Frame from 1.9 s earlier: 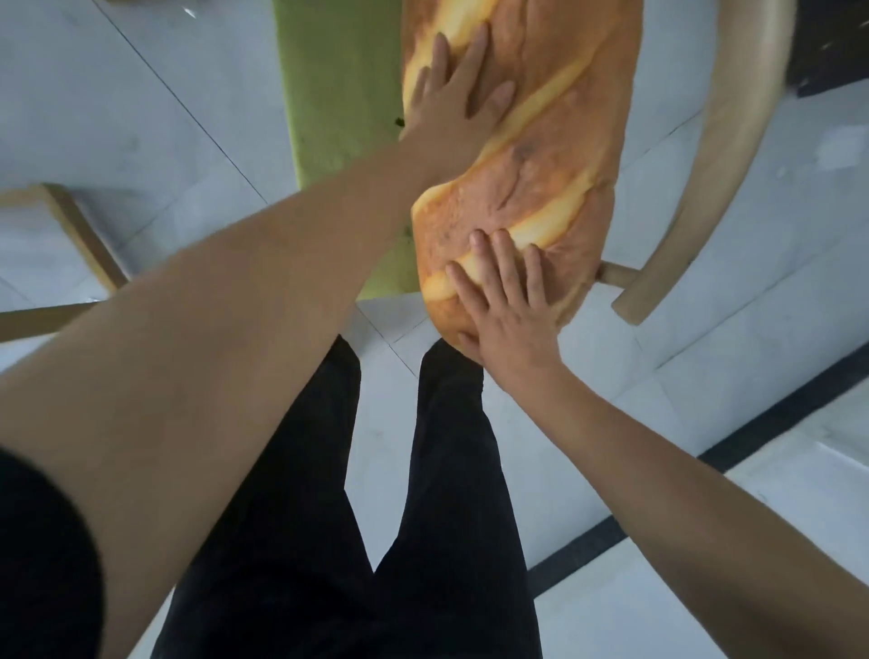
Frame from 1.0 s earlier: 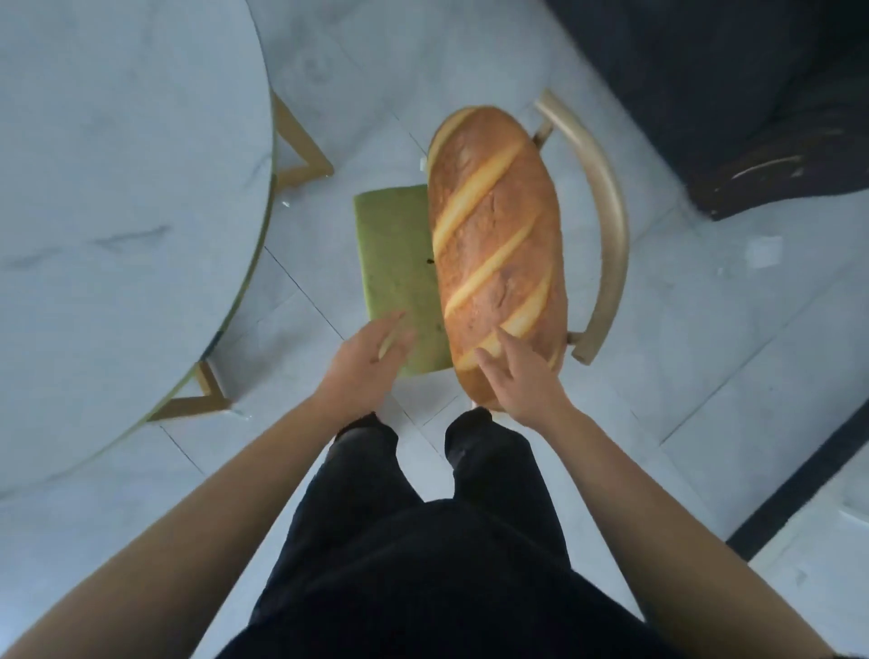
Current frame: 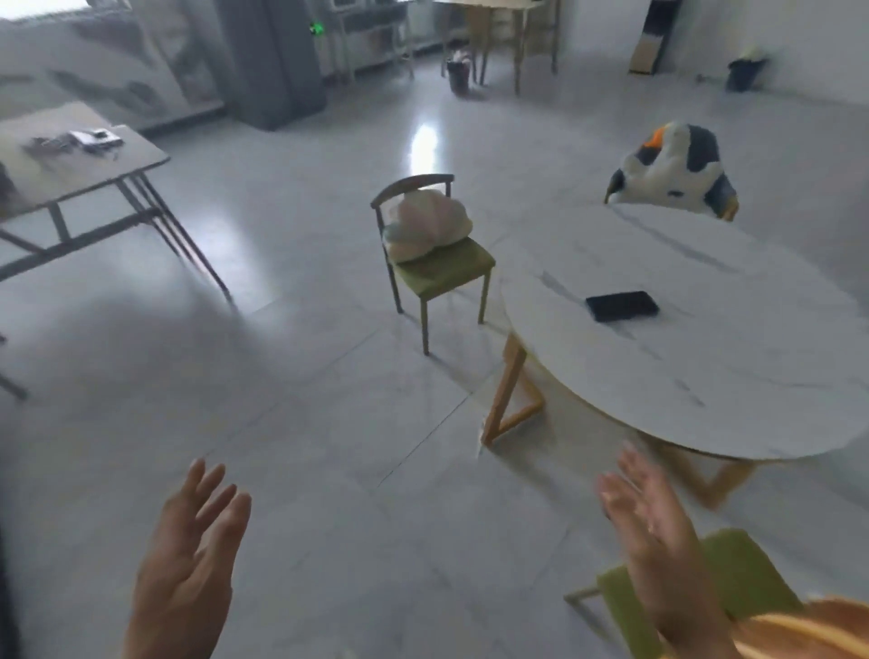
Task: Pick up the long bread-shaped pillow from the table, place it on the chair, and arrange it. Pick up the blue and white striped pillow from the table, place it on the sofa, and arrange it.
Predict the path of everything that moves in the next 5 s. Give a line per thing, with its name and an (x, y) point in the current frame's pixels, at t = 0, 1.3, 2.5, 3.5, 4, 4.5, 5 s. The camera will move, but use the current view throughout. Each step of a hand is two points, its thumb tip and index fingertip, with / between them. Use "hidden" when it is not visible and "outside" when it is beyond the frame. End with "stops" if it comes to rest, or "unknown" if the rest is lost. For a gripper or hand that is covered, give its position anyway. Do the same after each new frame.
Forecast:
left hand: (250, 487)/(216, 458) outside outside outside outside outside outside
right hand: (596, 481)/(613, 436) (1, 206)/(9, 198) outside outside outside outside outside

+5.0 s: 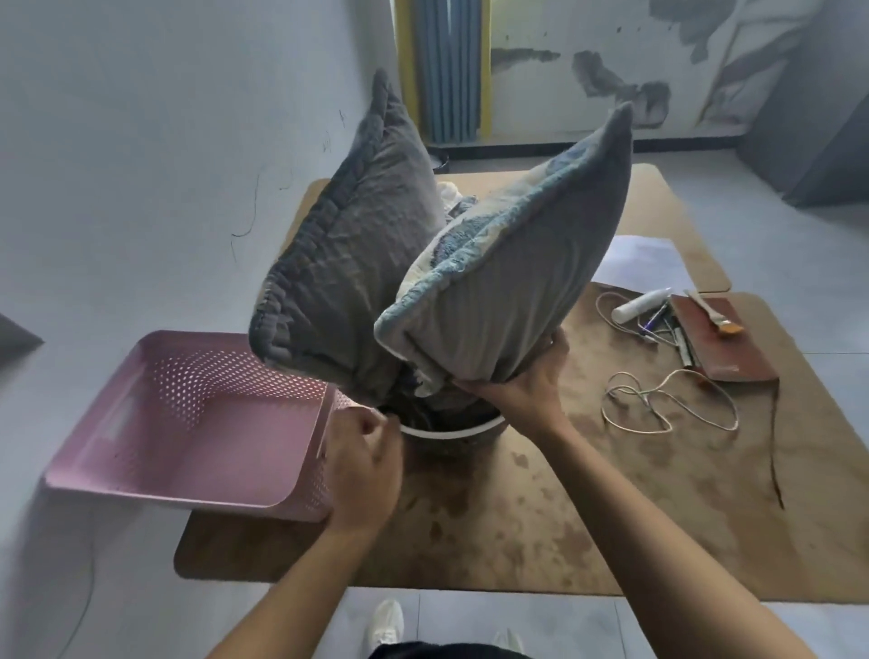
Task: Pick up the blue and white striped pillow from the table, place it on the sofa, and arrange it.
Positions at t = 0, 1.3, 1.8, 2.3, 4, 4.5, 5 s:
blue and white striped pillow: (513, 279) (530, 218) (535, 212) (540, 205) outside outside hidden
blue and white striped pillow: (350, 265) (350, 265) (279, 260) (285, 283) (312, 327) (329, 328) hidden
left hand: (390, 413)/(381, 415) (448, 445)/(428, 439) (451, 398)/(423, 316) (440, 407)/(442, 338) (455, 440)/(460, 407) (553, 339)/(571, 356) unknown
right hand: (452, 374)/(539, 319) (505, 311)/(529, 277) unknown

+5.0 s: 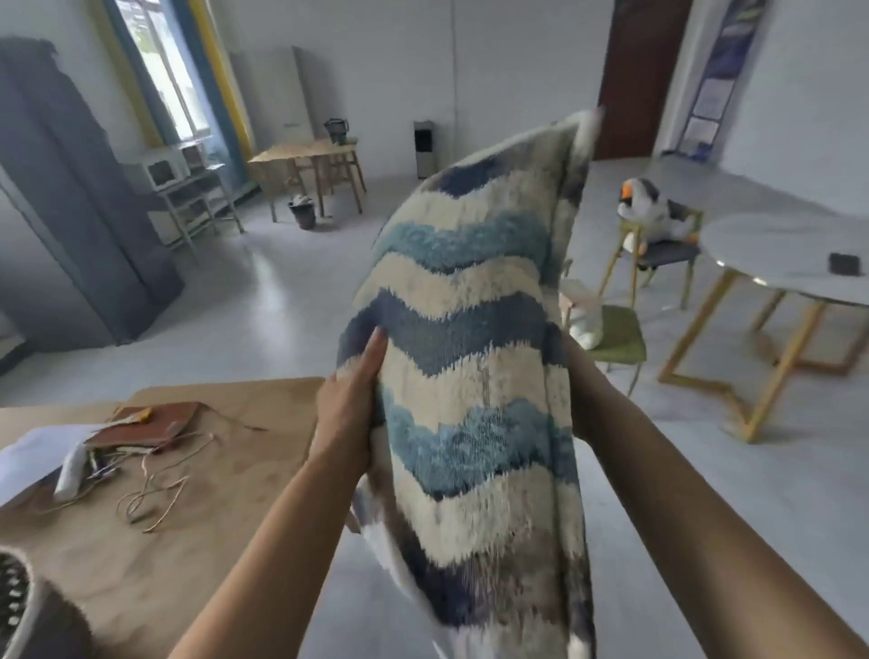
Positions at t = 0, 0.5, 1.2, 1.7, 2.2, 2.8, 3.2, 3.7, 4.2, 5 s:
blue and white striped pillow: (468, 387) outside outside outside outside outside outside outside outside outside
left hand: (386, 330)/(390, 342) (771, 289)/(768, 318) outside outside outside outside outside outside outside outside
right hand: (529, 308)/(493, 318) outside outside outside outside outside outside outside outside outside

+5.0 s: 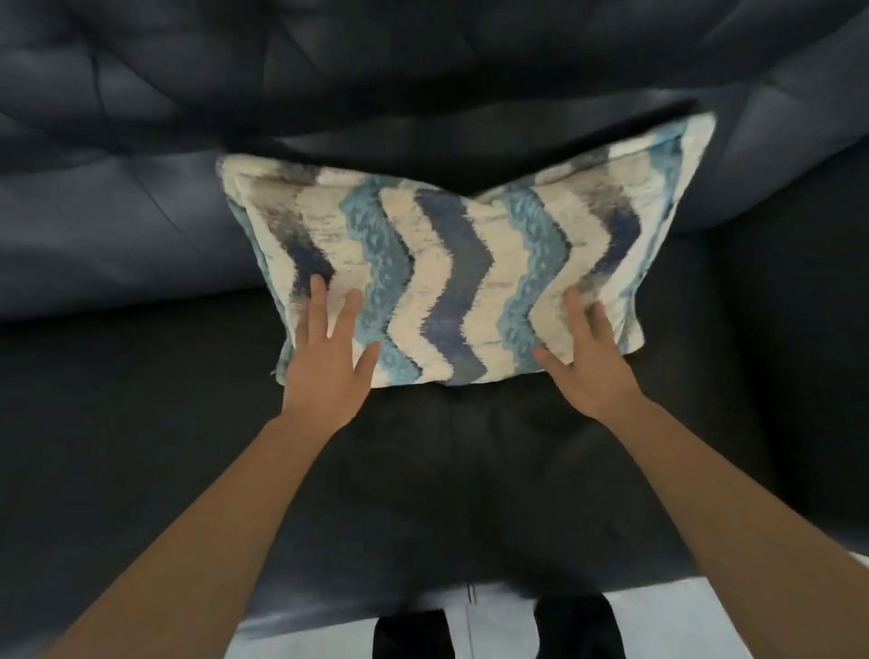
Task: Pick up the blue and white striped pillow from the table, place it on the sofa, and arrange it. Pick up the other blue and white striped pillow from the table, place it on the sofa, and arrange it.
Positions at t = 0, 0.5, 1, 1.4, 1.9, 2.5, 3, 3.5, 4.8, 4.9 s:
blue and white striped pillow: (459, 279) (463, 274) (472, 271) (477, 279) (472, 250) (473, 247) (481, 239) (477, 259) (477, 259) hidden
left hand: (379, 339)/(353, 286) (356, 327)/(364, 316) (362, 300)/(364, 285) (390, 209)/(373, 195) (406, 247)/(363, 198) (424, 315)/(337, 308) (427, 262)/(366, 236) (469, 575)/(439, 538) unknown
right hand: (535, 347)/(571, 286) (579, 345)/(560, 345) (579, 311)/(581, 308) (584, 224)/(584, 187) (531, 251)/(567, 200) (535, 315)/(606, 291) (536, 257)/(608, 221) (583, 540)/(588, 482) unknown

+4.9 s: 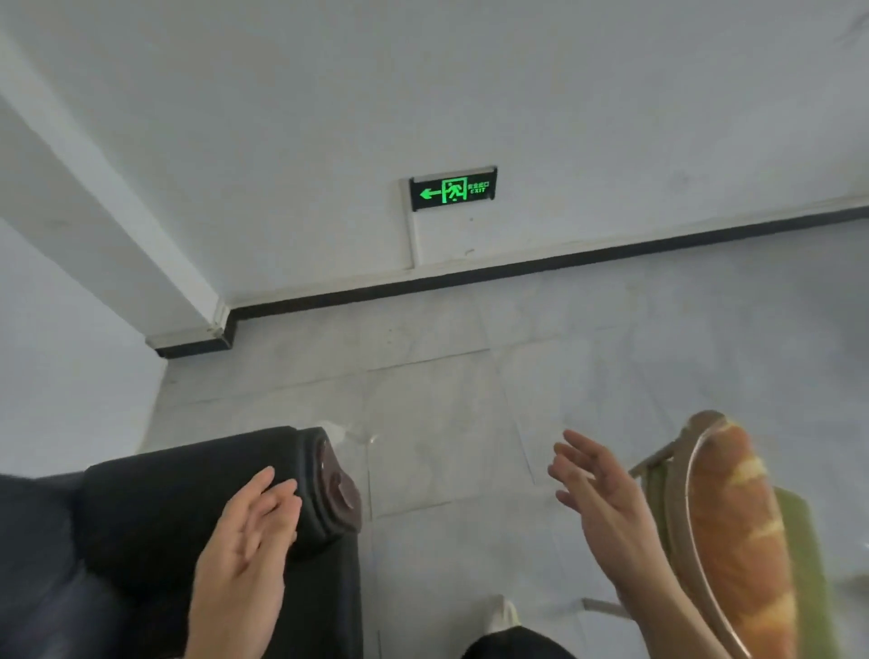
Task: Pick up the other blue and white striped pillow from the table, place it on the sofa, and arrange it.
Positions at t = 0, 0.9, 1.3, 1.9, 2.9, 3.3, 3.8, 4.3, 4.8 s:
left hand: (298, 505)/(284, 465) (615, 142)/(626, 130) (781, 67)/(774, 72) outside outside outside outside outside outside
right hand: (558, 463)/(559, 436) (728, 237)/(751, 231) (862, 163)/outside outside outside outside outside outside outside

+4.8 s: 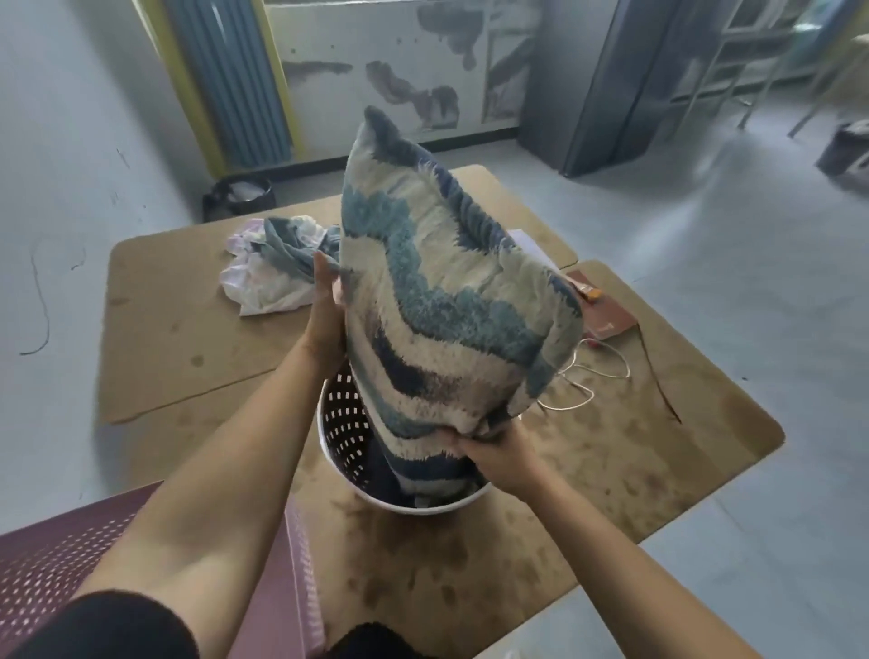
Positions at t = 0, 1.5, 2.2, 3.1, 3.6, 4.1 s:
blue and white striped pillow: (441, 312) outside hidden hidden hidden hidden
left hand: (325, 252)/(381, 260) outside unknown

